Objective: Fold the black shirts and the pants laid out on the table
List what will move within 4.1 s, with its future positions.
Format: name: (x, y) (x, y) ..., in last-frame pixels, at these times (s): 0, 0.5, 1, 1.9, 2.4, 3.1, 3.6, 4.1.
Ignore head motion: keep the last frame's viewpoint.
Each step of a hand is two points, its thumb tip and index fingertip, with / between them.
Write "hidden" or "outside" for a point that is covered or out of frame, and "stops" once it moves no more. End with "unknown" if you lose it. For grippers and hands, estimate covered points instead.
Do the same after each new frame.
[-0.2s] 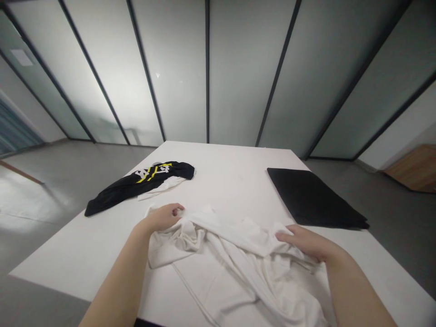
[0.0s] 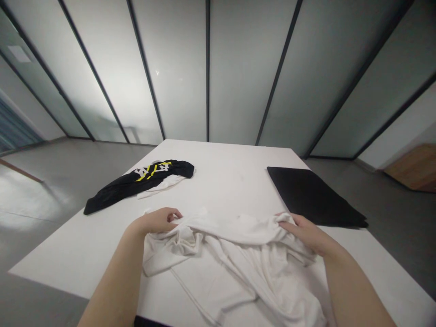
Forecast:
white T-shirt: (233, 262) (233, 253) (234, 220) (225, 237) (225, 235) (225, 231) (222, 232) (224, 235)
left hand: (175, 228)/(179, 224) (172, 211)/(172, 208) (184, 155)/(180, 144) (199, 223)/(197, 216) (169, 188)/(165, 187) (167, 166)/(163, 159) (213, 208)/(209, 196) (217, 212)/(211, 200)
right hand: (278, 224)/(277, 222) (288, 230)/(285, 226) (286, 165)/(292, 159) (246, 225)/(245, 221) (277, 193)/(274, 191) (288, 171)/(293, 164) (231, 209)/(236, 197) (237, 211)/(242, 200)

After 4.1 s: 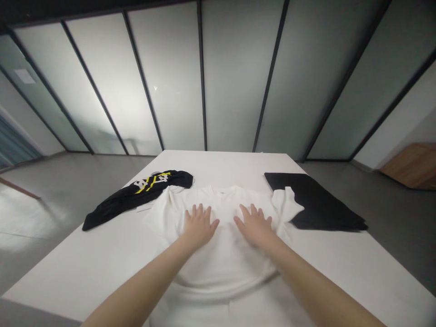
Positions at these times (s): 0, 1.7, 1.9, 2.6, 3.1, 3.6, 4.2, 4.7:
left hand: (217, 222)/(210, 209) (171, 190)/(161, 193) (175, 191)/(169, 195) (170, 182)/(168, 179) (168, 186)/(161, 180) (195, 186)/(194, 183) (198, 193)/(195, 186) (200, 190)/(194, 183)
right hand: (237, 219)/(242, 208) (260, 191)/(264, 185) (245, 199)/(246, 191) (244, 204)/(243, 196) (243, 203)/(243, 196) (244, 203)/(243, 196) (242, 203)/(242, 195) (232, 200)/(235, 192)

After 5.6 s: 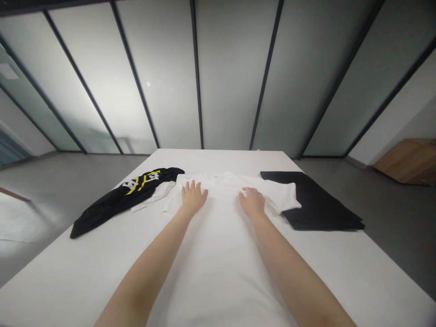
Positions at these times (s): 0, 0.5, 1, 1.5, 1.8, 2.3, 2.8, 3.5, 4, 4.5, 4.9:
white T-shirt: (218, 238) (222, 240) (224, 239) (222, 239) (221, 240) (219, 240) (217, 237) (217, 239) (216, 251) stops
left hand: (205, 192)/(198, 184) (201, 196)/(198, 192) (199, 196)/(199, 195) (199, 198)/(199, 195) (199, 198)/(199, 195) (201, 200)/(200, 196) (201, 200)/(201, 195) (201, 201)/(200, 195) (200, 222)/(197, 209) (196, 196)/(192, 189) (189, 197)/(191, 194)
right hand: (242, 194)/(242, 190) (269, 184)/(271, 177) (277, 184)/(279, 184) (271, 185)/(279, 171) (252, 184)/(251, 180) (239, 195)/(243, 191) (242, 183)/(245, 180) (241, 194)/(239, 189) (238, 216)/(239, 204) (231, 196)/(235, 189) (240, 195)/(237, 191)

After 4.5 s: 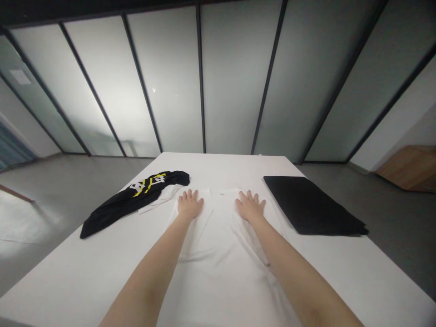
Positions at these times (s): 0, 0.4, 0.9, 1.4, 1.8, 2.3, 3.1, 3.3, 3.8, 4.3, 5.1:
white T-shirt: (219, 251) (220, 252) (223, 254) (223, 239) (222, 235) (221, 237) (219, 234) (219, 235) (219, 224) stops
left hand: (203, 199)/(198, 191) (196, 199)/(198, 196) (220, 221)/(209, 209) (218, 199)/(210, 190) (214, 193)/(209, 186) (187, 192)/(180, 189) (190, 199)/(187, 191) (203, 224)/(197, 209) (205, 201)/(199, 190) (194, 195)/(195, 192) (211, 206)/(204, 197)
right hand: (236, 199)/(240, 192) (246, 198)/(242, 194) (230, 219)/(240, 208) (230, 196)/(237, 189) (232, 192)/(237, 186) (228, 197)/(230, 196) (238, 227)/(240, 213) (238, 230)/(242, 215) (234, 206)/(237, 196) (249, 195)/(248, 193) (224, 217)/(226, 204)

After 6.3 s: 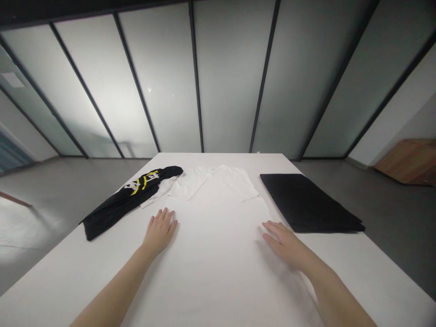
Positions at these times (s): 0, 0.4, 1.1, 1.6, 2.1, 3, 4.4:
white T-shirt: (216, 227) (216, 227) (213, 228) (210, 230) (206, 229) (201, 231) (195, 233)
left hand: (174, 222)/(173, 214) (223, 217)/(224, 218) (260, 213)/(260, 211) (265, 211)/(264, 207) (245, 199)/(243, 198) (229, 190)/(229, 191) (213, 196)/(215, 191)
right hand: (264, 235)/(261, 225) (252, 247)/(248, 248) (270, 228)/(274, 221) (259, 232)/(259, 230) (251, 246)/(242, 230) (238, 270)/(226, 250) (219, 301)/(211, 301)

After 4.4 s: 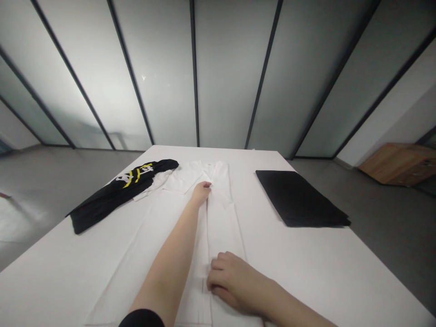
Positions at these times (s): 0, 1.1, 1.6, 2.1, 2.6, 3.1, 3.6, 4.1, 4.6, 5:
white T-shirt: (191, 227) (191, 229) (190, 227) (190, 223) (189, 219) (188, 230) (186, 236) stops
left hand: (210, 191)/(212, 185) (208, 189)/(214, 187) (232, 198)/(227, 192) (231, 195)/(223, 184) (227, 189)/(220, 180) (233, 220)/(231, 202) (224, 231)/(225, 223) (240, 247)/(229, 217) (240, 245)/(228, 217) (229, 235)/(223, 223)
right hand: (215, 292)/(206, 293) outside/(196, 287) (215, 293)/(212, 245) (217, 325)/(205, 262) (224, 316)/(202, 310) (237, 236)/(230, 240) (226, 220)/(223, 210) (227, 187)/(235, 179) (229, 181)/(234, 175) (224, 203)/(223, 196)

